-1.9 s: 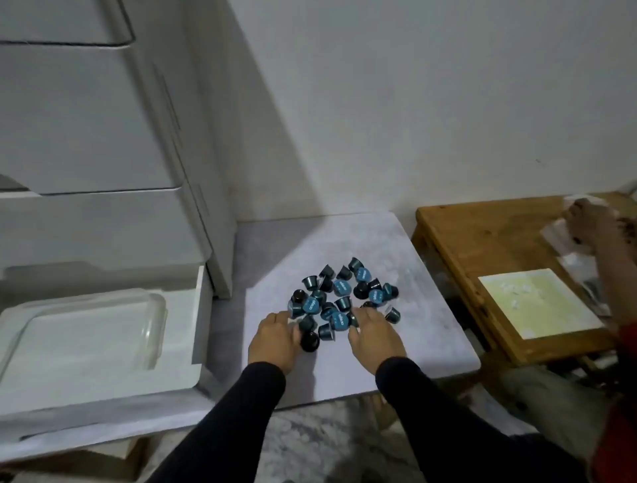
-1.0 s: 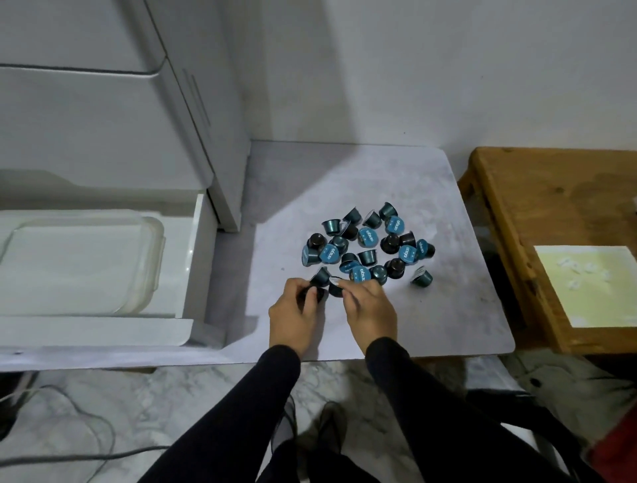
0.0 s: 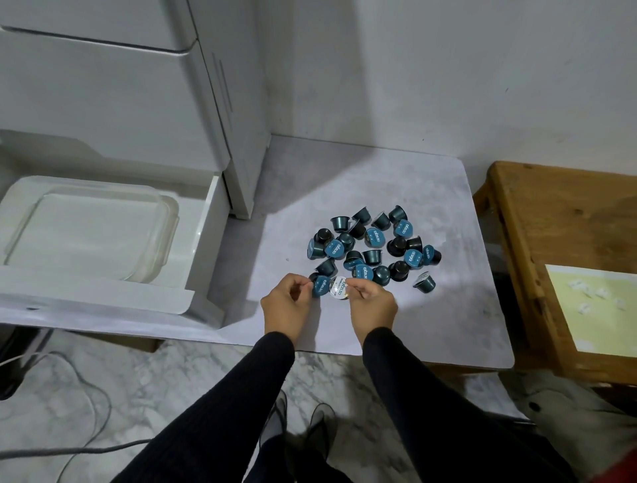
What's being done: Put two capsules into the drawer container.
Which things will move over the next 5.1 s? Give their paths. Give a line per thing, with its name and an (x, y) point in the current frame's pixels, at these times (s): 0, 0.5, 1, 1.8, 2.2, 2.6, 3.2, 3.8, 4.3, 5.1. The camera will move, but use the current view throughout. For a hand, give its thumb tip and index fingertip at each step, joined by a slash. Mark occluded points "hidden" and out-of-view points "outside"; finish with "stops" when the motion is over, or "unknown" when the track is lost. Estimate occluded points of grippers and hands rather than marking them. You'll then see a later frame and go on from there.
blue-lidded coffee capsule: (320, 285) (324, 247) (163, 154) (1, 243) (3, 254) (2, 260) stops
white-lidded coffee capsule: (339, 288) (346, 244) (226, 163) (43, 242) (40, 256) (28, 260) stops
left hand: (307, 286)/(311, 286) (309, 250)/(317, 244) (143, 151)/(145, 143) (2, 225)/(18, 228) (5, 234)/(20, 242) (5, 239)/(22, 244) (6, 223)/(27, 224) outside (148, 225)/(150, 186) (306, 253)/(321, 239)
right hand: (350, 289)/(348, 282) (360, 247)/(354, 238) (249, 161)/(232, 150) (57, 230)/(42, 231) (50, 247)/(42, 245) (44, 252)/(33, 248) (24, 230)/(17, 233) (0, 207)/(28, 184) (198, 235)/(214, 240) (319, 263)/(318, 256)

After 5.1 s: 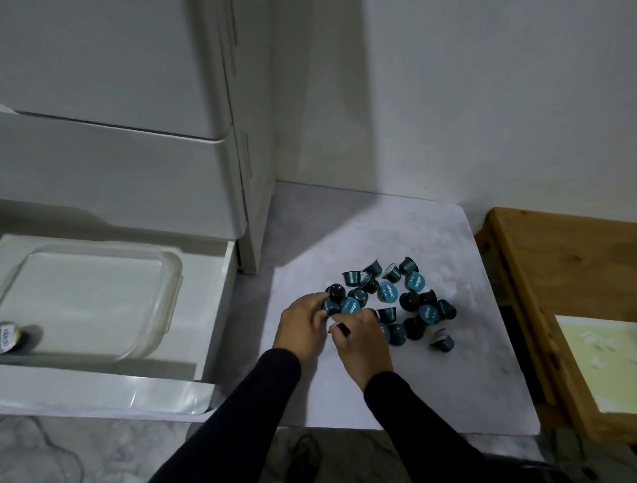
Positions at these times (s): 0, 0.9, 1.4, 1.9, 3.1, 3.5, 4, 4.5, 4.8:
blue-lidded coffee capsule: (330, 307) (338, 310) (241, 255) (32, 298) (36, 340) stops
white-lidded coffee capsule: (341, 328) (350, 327) (293, 266) (72, 303) (65, 341) stops
left hand: (321, 315)/(337, 299) (325, 307)/(336, 302) (226, 245)/(235, 240) (24, 283)/(37, 284) (38, 318)/(48, 315) (35, 288)/(58, 276) (56, 281)/(55, 239) (307, 337)/(306, 298) (354, 343)/(362, 321)
right hand: (336, 326)/(333, 315) (365, 326)/(355, 321) (312, 262)/(301, 257) (90, 285)/(70, 289) (74, 321)/(73, 314) (58, 293)/(81, 272) (95, 304)/(117, 271) (333, 341)/(350, 309) (385, 357)/(395, 332)

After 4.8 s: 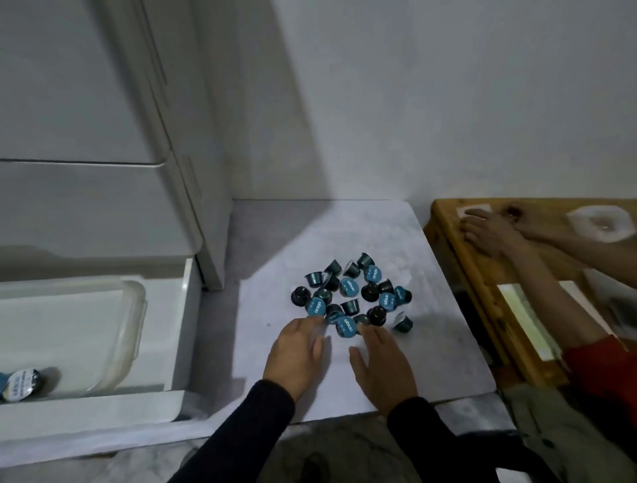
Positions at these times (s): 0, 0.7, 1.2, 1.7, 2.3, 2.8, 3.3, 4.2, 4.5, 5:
blue-lidded coffee capsule: (334, 314) (343, 322) (340, 299) (186, 278) (52, 359) (54, 380) stops
blue-lidded coffee capsule: (345, 326) (345, 333) (357, 315) (232, 275) (84, 346) (88, 369) (87, 378) stops
left hand: (321, 335)/(325, 315) (333, 321)/(345, 311) (326, 300)/(336, 290) (170, 270)/(182, 263) (45, 342)/(54, 345) (49, 360)/(64, 362) (54, 356)/(59, 351) (154, 305)/(149, 270) (317, 324)/(314, 290) (351, 313)/(351, 292)
right hand: (351, 344)/(358, 320) (348, 337)/(342, 330) (370, 318)/(358, 312) (252, 269)/(234, 268) (90, 326)/(73, 336) (93, 341)/(81, 354) (69, 348)/(73, 341) (200, 318)/(211, 282) (341, 321)/(353, 292) (400, 322)/(402, 308)

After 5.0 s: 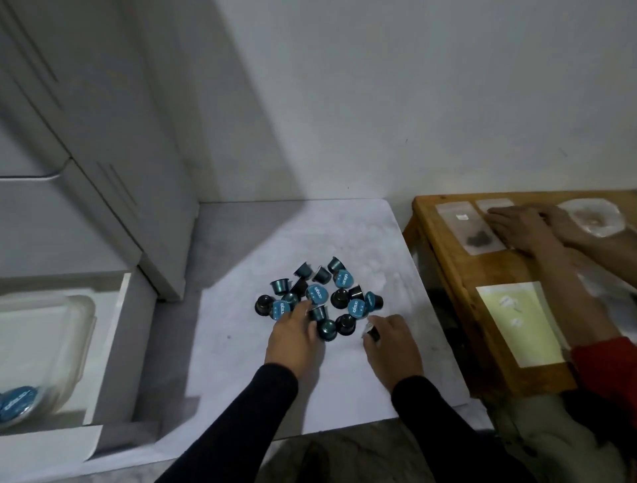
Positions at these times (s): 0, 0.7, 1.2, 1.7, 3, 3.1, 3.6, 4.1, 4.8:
white-lidded coffee capsule: (317, 314) (331, 324) (307, 298) (87, 278) outside outside outside stops
white-lidded coffee capsule: (372, 333) (366, 338) (345, 297) (149, 274) outside outside outside stops
left hand: (312, 323)/(314, 301) (324, 321)/(330, 318) (296, 300)/(300, 288) (56, 286)/(54, 268) outside outside outside outside outside
right hand: (366, 332)/(370, 316) (375, 339)/(367, 336) (360, 306)/(351, 294) (158, 278)/(138, 270) outside outside outside outside (44, 347)/(78, 328)

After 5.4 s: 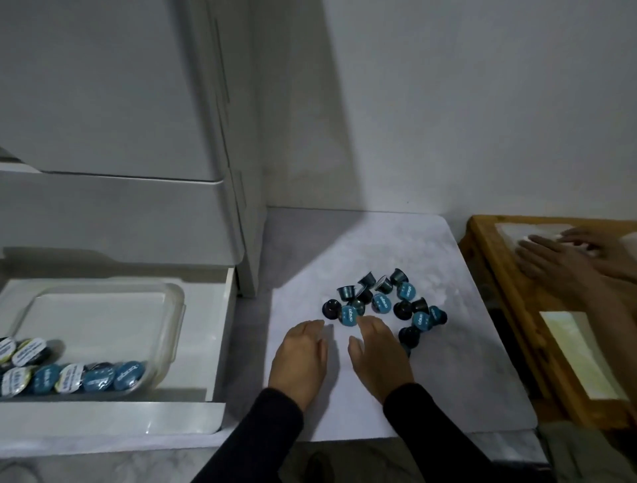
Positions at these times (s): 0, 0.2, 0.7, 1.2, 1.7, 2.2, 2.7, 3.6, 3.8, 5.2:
blue-lidded coffee capsule: (331, 309) (331, 309) (334, 306) (328, 316) (329, 317) (335, 289) (181, 287) (70, 349) (68, 352) (58, 351)
blue-lidded coffee capsule: (348, 315) (348, 315) (348, 316) (355, 323) (356, 325) (363, 290) (226, 286) (97, 342) (92, 345) hidden
left hand: (320, 334)/(326, 316) (327, 324)/(337, 319) (331, 311)/(339, 304) (320, 306)/(326, 309) (324, 314)/(330, 307) (321, 287)/(331, 279) (163, 278)/(171, 278) (55, 330)/(66, 335) (58, 335)/(64, 338) (92, 315)/(92, 277)
right hand: (353, 337)/(359, 315) (353, 327)/(352, 308) (353, 322)/(348, 314) (365, 326)/(359, 321) (368, 329)/(356, 326) (378, 295)/(368, 286) (247, 280)/(226, 279) (108, 331)/(96, 332) (104, 333)/(91, 335) (129, 321)/(151, 304)

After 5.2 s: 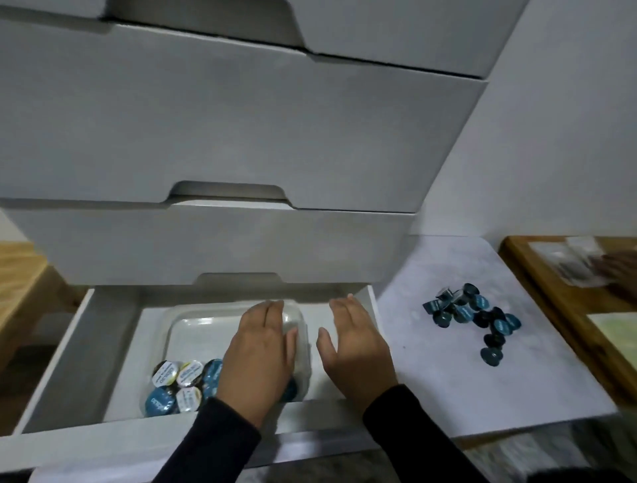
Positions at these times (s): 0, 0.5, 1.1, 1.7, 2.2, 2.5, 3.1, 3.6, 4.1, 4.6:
white-lidded coffee capsule: (442, 319) (442, 319) (442, 319) (447, 320) (454, 342) (458, 341) (470, 331) (445, 302) (291, 339) (268, 356)
blue-lidded coffee capsule: (491, 356) (491, 356) (491, 356) (485, 355) (486, 352) (484, 347) (492, 336) (480, 297) (327, 336) (291, 352)
left hand: (296, 327)/(282, 296) (483, 344)/(467, 319) (456, 329)/(454, 314) (455, 322)/(454, 315) (450, 332)/(455, 331) (470, 340)/(466, 334) (462, 331)/(474, 326) (441, 301)/(453, 295) (286, 329)/(295, 330) (259, 342)/(269, 346)
right hand: (327, 330)/(331, 317) (502, 350)/(503, 329) (501, 358)/(495, 342) (488, 353)/(480, 341) (492, 345)/(485, 343) (481, 352)/(480, 341) (503, 337)/(498, 331) (487, 296)/(493, 291) (335, 319)/(323, 325) (297, 334)/(286, 344)

